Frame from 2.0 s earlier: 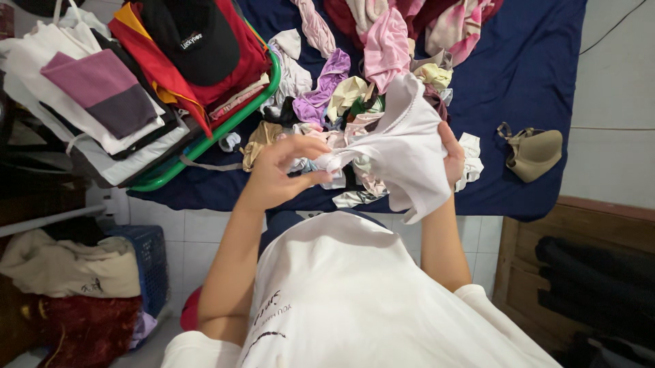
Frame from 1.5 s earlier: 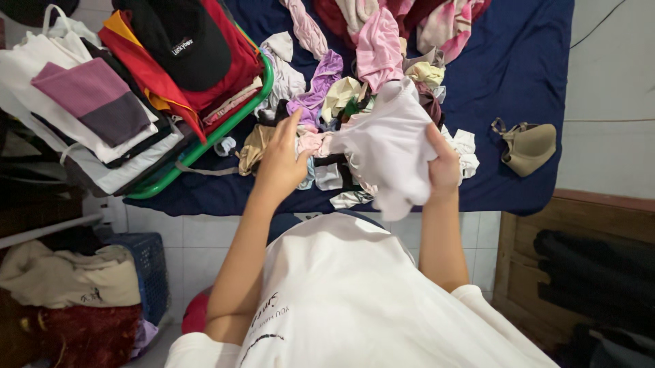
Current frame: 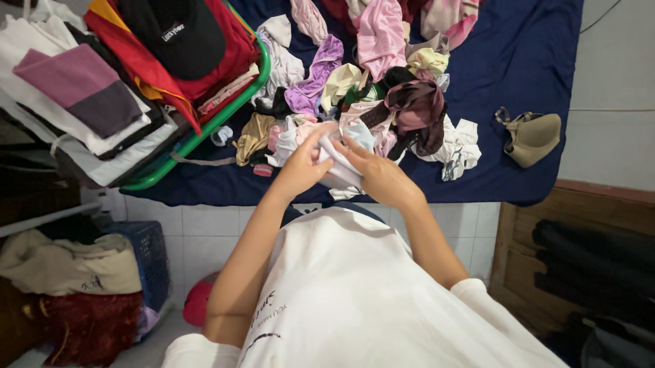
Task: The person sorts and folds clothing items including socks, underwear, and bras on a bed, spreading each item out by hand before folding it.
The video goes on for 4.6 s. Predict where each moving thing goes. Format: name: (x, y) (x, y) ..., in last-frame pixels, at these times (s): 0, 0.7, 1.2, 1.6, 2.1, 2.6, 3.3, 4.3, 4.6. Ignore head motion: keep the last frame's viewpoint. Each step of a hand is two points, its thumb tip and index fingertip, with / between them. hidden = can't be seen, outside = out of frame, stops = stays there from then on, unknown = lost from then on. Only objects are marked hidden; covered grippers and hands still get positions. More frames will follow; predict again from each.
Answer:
white tank top: (340, 162) (273, 168) outside (162, 34) stops
white tank top: (285, 141) (285, 141) (285, 141) (285, 141) (304, 142) (328, 100) (375, 124) (343, 143) (318, 116)
left hand: (332, 165)/(335, 125) (257, 165)/(254, 160) (140, 53)/(120, 27) (253, 140)/(256, 133) (287, 154)/(289, 152) (293, 120)/(311, 122) (368, 139)/(371, 112) (318, 126)/(328, 126) (269, 104)/(281, 95)
right hand: (368, 180)/(333, 139) (302, 164)/(279, 152) (227, 17)/outside (315, 95)/(306, 78) (306, 152)/(300, 136) (374, 124)/(365, 101) (395, 113)/(401, 105) (370, 132)/(368, 133) (396, 138)/(385, 136)

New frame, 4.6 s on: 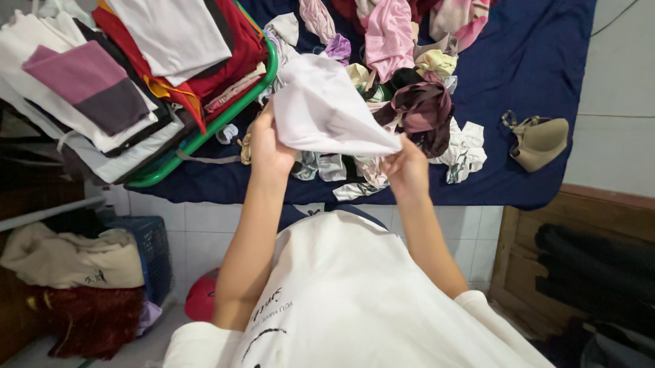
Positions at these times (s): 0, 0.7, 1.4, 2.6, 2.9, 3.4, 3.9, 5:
white tank top: (322, 110) (353, 152) (314, 136) (338, 136) (340, 99) (389, 85) (378, 120) (490, 136)
left hand: (275, 98)/(287, 89) (353, 127)/(367, 127) (268, 90)/(276, 89) (263, 143)/(248, 125) (234, 80)/(228, 77) (279, 98)/(276, 91) (376, 125)/(377, 80) (334, 124)/(338, 121)
right hand: (400, 134)/(389, 132) (322, 112)/(314, 105) (322, 107)/(309, 99) (445, 122)/(443, 116) (443, 98)/(456, 84) (489, 115)/(499, 108) (385, 105)/(379, 93) (637, 103)/(598, 100)

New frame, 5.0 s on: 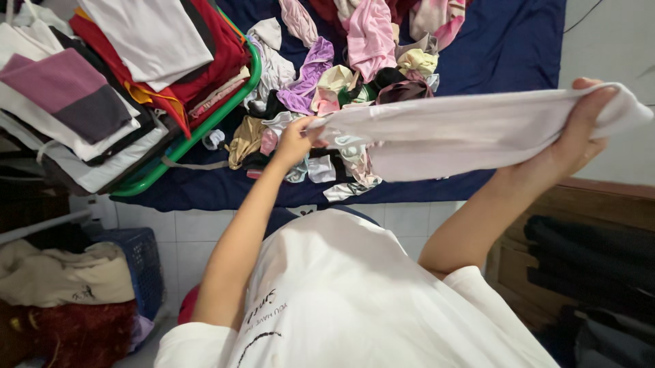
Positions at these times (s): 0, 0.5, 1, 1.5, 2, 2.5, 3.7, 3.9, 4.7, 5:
white tank top: (471, 131) (454, 118) (414, 130) (380, 142) (354, 148) (365, 118) (352, 119) (351, 106) (299, 145) outside
left hand: (323, 128)/(326, 124) (296, 125)/(290, 106) (310, 120)/(294, 92) (360, 110)/(358, 104) (312, 97)/(322, 103) (297, 90)/(297, 76) (280, 81)/(270, 92) (321, 99)/(312, 104) (265, 139)/(253, 131) (113, 52)/(104, 43)
right hand: (608, 94)/(573, 93) (571, 77)/(545, 83) (446, 90)/(451, 99) (413, 179)/(422, 165) (374, 121)/(358, 124) (428, 96)/(406, 93) (429, 87)/(434, 93) (382, 91)/(388, 95) (309, 102)/(307, 93) (211, 7)/outside

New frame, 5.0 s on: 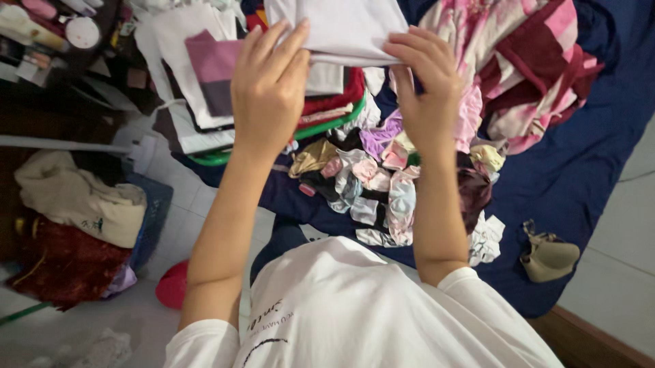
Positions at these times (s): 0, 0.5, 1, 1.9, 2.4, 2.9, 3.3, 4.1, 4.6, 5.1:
white tank top: (340, 29) (303, 57) stops
white tank top: (368, 110) (368, 110) (368, 110) (368, 110) (368, 110) (368, 110) (368, 110) (401, 120) (491, 158) (496, 194)
pale pink floral underwear: (402, 202) (409, 198) (416, 194) (404, 167) (392, 164) stops
left hand: (304, 65)/(301, 56) (313, 142)/(315, 130) (358, 182)/(363, 177) (367, 198)/(370, 196) (394, 207)/(397, 206) (403, 216)/(406, 215) (378, 186)/(380, 181) (391, 145)/(391, 144) (456, 189)/(450, 164) (432, 181)/(435, 170)
right hand: (396, 64)/(393, 49) (387, 127)/(384, 119) (418, 203)/(419, 194) (439, 197)/(449, 186) (421, 240)/(420, 237) (424, 219)/(424, 217) (431, 166)/(445, 152) (409, 163)/(418, 155) (488, 175)/(470, 151) (511, 203)/(515, 194)

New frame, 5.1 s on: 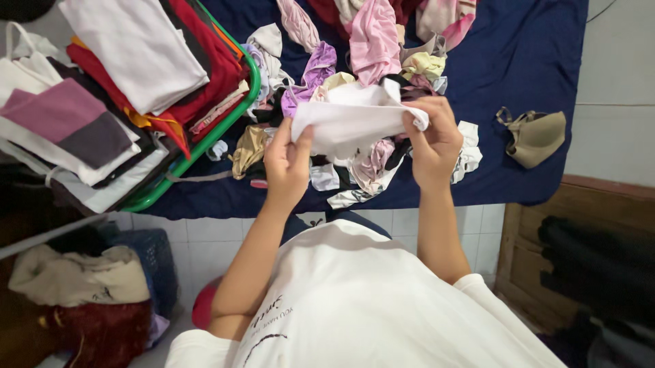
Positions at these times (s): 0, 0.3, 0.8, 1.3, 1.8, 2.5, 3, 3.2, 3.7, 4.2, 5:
white tank top: (353, 121) (341, 160) (320, 154) (312, 116) (324, 130) (321, 165) (329, 121) (326, 129) (328, 112) (368, 109) (413, 87)
left hand: (314, 131)/(315, 117) (319, 177)/(331, 168) (272, 176)/(258, 163) (216, 135)/(211, 119) (215, 153)/(198, 149) (251, 125)/(280, 133) (236, 135)/(232, 130) (220, 111)/(236, 121) (302, 138)/(310, 123) (287, 125)/(290, 115) (300, 142)/(304, 130)
right hand: (405, 115)/(405, 104) (383, 128)/(386, 119) (410, 121)/(398, 108) (468, 96)/(463, 90) (478, 96)/(475, 97) (383, 135)/(366, 132) (414, 110)/(417, 102) (436, 87)/(433, 93) (341, 143)/(356, 106) (405, 99)/(419, 71) (452, 84)/(478, 51)

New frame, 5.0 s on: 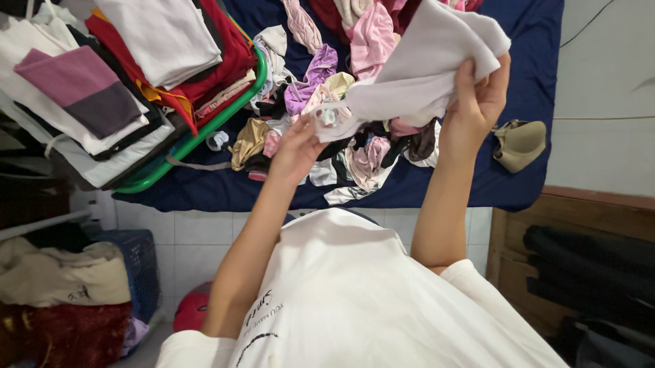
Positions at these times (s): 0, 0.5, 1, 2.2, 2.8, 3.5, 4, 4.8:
white tank top: (425, 72) (369, 81) (343, 94) outside (168, 22) stops
small white sock: (272, 40) (272, 40) (272, 40) (272, 40) (272, 40) (272, 40) (294, 46) (323, 83)
left hand: (311, 125)/(314, 115) (395, 142)/(360, 68) (310, 108)/(313, 73) (119, 38)/(111, 26) (257, 121)/(254, 117) (293, 116)/(293, 113) (293, 105)/(290, 98) (320, 114)/(310, 80)
right hand: (465, 63)/(488, 34) (404, 97)/(391, 76) (377, 100)/(378, 88) (216, 11)/outside (328, 79)/(327, 69) (284, 85)/(282, 84) (321, 72)/(310, 71) (333, 121)/(338, 92)

